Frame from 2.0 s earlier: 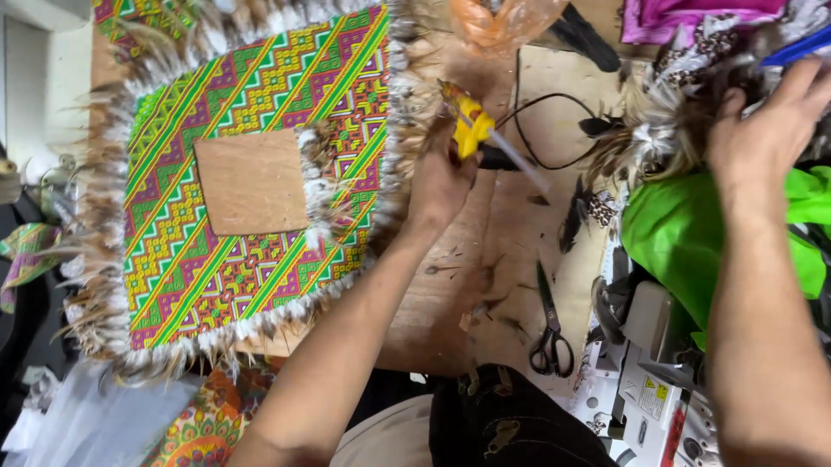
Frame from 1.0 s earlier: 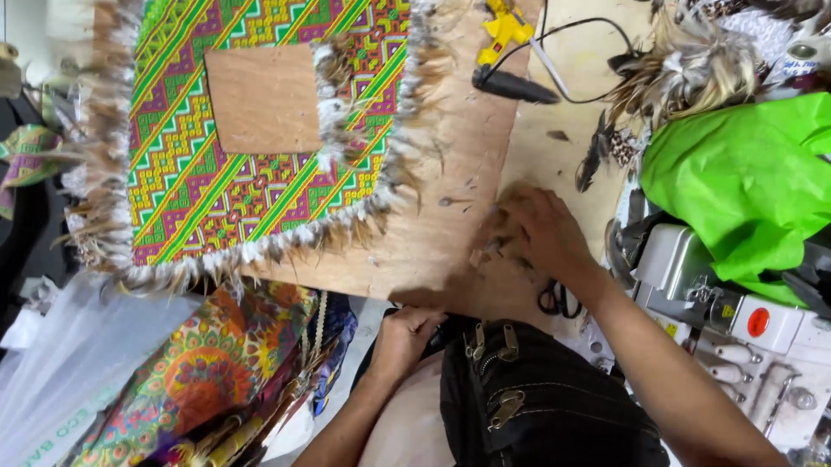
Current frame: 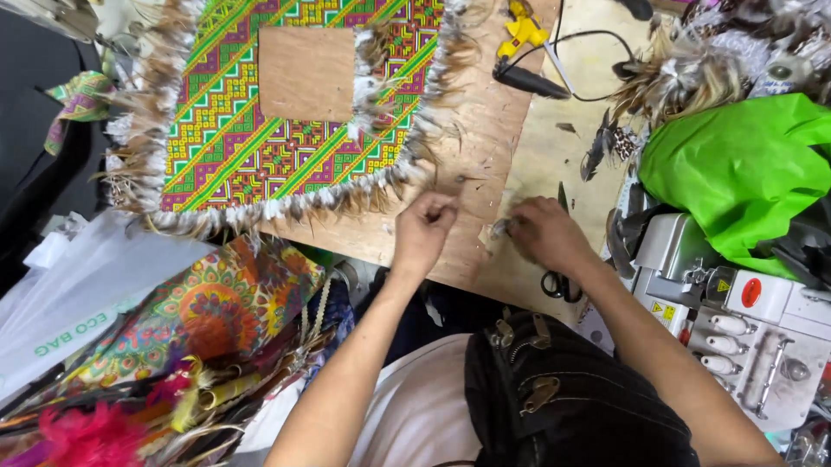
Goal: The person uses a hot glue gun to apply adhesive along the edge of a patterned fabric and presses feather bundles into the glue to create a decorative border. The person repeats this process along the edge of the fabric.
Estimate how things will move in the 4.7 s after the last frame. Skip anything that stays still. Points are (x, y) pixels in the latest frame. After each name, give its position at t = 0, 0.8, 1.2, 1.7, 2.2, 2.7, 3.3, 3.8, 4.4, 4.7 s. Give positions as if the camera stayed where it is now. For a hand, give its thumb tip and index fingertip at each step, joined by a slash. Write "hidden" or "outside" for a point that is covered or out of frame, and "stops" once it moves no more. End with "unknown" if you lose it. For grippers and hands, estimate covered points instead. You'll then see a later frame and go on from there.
yellow hot glue gun: (523, 31) (523, 31) (523, 31) (529, 30) (526, 27) (370, 72) (355, 86) (339, 83) (351, 85) (336, 82)
small white-brown feather bundle: (501, 228) (489, 202) (470, 192) (394, 213) (358, 173) (371, 172) (376, 169) stops
left hand: (457, 210)/(461, 204) (489, 196)/(487, 189) (462, 180)/(460, 176) (369, 203)/(371, 198) (327, 168)/(329, 163) (341, 163)/(340, 161) stops
right hand: (520, 230)/(508, 217) (491, 198)/(491, 189) (470, 189)/(465, 182) (545, 17)/(560, 57) (532, 46)/(530, 40) (380, 90)/(386, 85) (358, 103)/(386, 95) (342, 101)/(368, 90) (355, 103)/(381, 97) (336, 101)/(363, 92)

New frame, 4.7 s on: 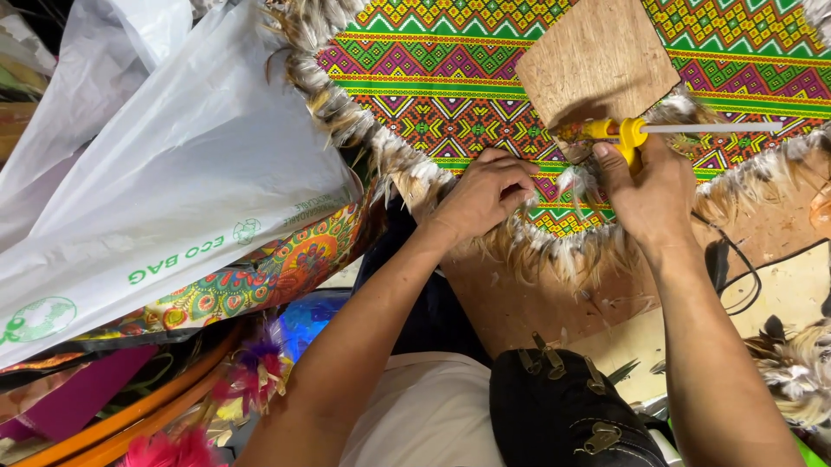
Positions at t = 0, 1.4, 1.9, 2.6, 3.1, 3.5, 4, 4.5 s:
yellow hot glue gun: (625, 134) hidden (781, 276) (777, 267) stops
large black feather: (717, 263) (717, 263) (717, 263) (779, 318) (731, 348) stops
small white-brown feather bundle: (531, 201) (535, 201) (539, 193) (544, 182) (567, 204) (562, 170) (554, 172) (555, 169)
left hand: (529, 195)/(531, 194) (532, 195)/(536, 194) (533, 187)/(533, 186) (540, 174)/(540, 174) (567, 198)/(569, 191) (554, 159)/(551, 156) stops

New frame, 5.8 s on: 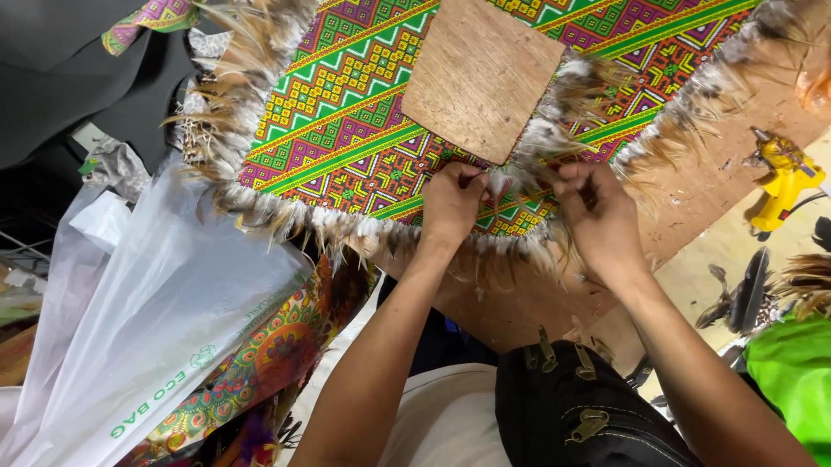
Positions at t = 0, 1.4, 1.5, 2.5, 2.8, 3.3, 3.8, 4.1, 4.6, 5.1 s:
small white-brown feather bundle: hidden hidden hidden hidden hidden hidden (578, 368) (582, 368) (574, 354) (537, 325)
left hand: (484, 176)/(482, 176) (483, 174)/(481, 174) (481, 177)/(476, 176) (479, 180)/(476, 178) (479, 181)/(476, 178) (481, 173)/(469, 184) (563, 288)/(565, 274) (547, 361)/(540, 357) (576, 343)/(565, 324) (543, 320)/(531, 308)
right hand: (558, 189)/(561, 176) (493, 166)/(492, 161) (493, 163)/(493, 158) (491, 157)/(496, 152) (492, 158)/(497, 152) (635, 172)/(647, 147) (656, 375)/(654, 366) (592, 352)/(595, 341) (573, 344)/(568, 336) (587, 289)/(591, 284)

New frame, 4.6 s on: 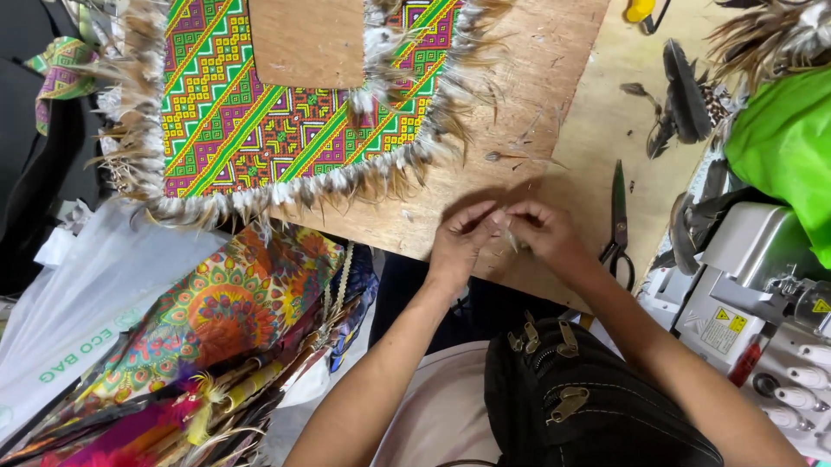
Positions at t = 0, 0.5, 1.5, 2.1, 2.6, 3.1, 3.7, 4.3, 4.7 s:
small white-brown feather bundle: (504, 226) (453, 212) (482, 210) (474, 206) (478, 216) (456, 217) (475, 243) (523, 234) (502, 226)
left hand: (501, 215)/(496, 207) (459, 206)/(453, 205) (475, 210)/(481, 202) (475, 192)/(469, 186) (484, 207)/(477, 194) (460, 202)/(455, 196) (479, 229)/(475, 226) (521, 228)/(518, 231) (503, 213)/(498, 212)
right hand: (504, 219)/(500, 216) (496, 161)/(499, 156) (487, 206)/(486, 211) (473, 209)/(472, 196) (470, 212)/(469, 211) (559, 171)/(556, 163) (534, 252)/(543, 243) (552, 228)/(557, 225) (517, 228)/(512, 225)

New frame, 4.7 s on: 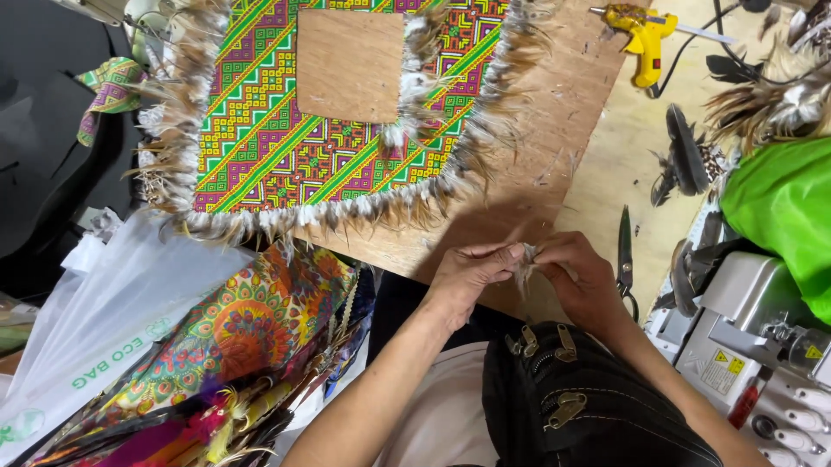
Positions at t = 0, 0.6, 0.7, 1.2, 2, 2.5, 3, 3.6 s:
small white-brown feather bundle: (526, 258) (458, 221) (451, 216) (414, 176) (372, 138) (384, 132) stops
left hand: (527, 247)/(519, 245) (458, 222)/(463, 219) (452, 219)/(452, 217) (407, 181)/(408, 173) (371, 145)/(375, 144) (373, 133)/(382, 140) (378, 131)/(387, 143) (371, 127)/(384, 146)
right hand: (538, 261)/(535, 258) (460, 218)/(458, 209) (452, 211)/(451, 206) (426, 180)/(421, 181) (392, 99)/(388, 94) (371, 114)/(372, 109) (377, 124)/(383, 112) (375, 124)/(380, 112)

